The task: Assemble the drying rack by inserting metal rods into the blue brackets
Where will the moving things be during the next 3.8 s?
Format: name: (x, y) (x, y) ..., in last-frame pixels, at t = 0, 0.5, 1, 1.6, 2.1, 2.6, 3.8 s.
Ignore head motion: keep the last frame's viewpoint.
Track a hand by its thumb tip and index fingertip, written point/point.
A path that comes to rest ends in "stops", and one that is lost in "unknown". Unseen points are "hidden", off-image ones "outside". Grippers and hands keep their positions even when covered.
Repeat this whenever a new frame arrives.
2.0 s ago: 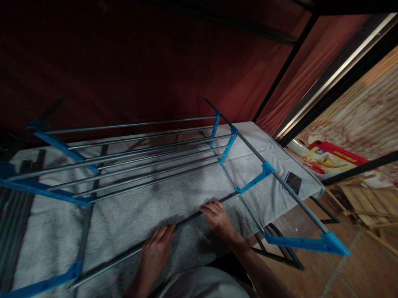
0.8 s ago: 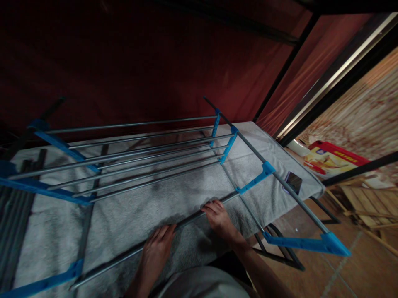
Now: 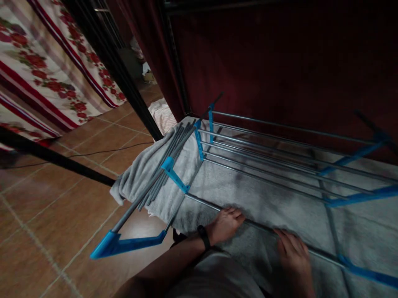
grey metal rod: (254, 223) (247, 222) (243, 219) (241, 218) (242, 219) (244, 218) (240, 215)
left hand: (239, 224)/(243, 223) (224, 214)/(229, 211) (227, 218)/(232, 214) (201, 204)/(202, 202) (187, 198)/(189, 189) (188, 198)/(190, 188) (189, 195)/(190, 189)
right hand: (280, 244)/(275, 232) (280, 246)/(276, 232) (262, 240)/(255, 233) (262, 237)/(257, 229) (262, 237)/(257, 230) (248, 233)/(238, 221) (199, 197)/(191, 190)

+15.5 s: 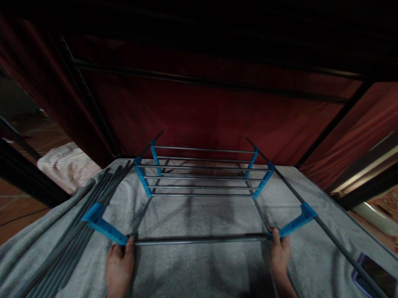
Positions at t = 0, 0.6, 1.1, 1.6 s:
right hand: (276, 230)/(273, 229) (273, 227)/(270, 225) (272, 232)/(273, 228) (238, 247)/(233, 237)

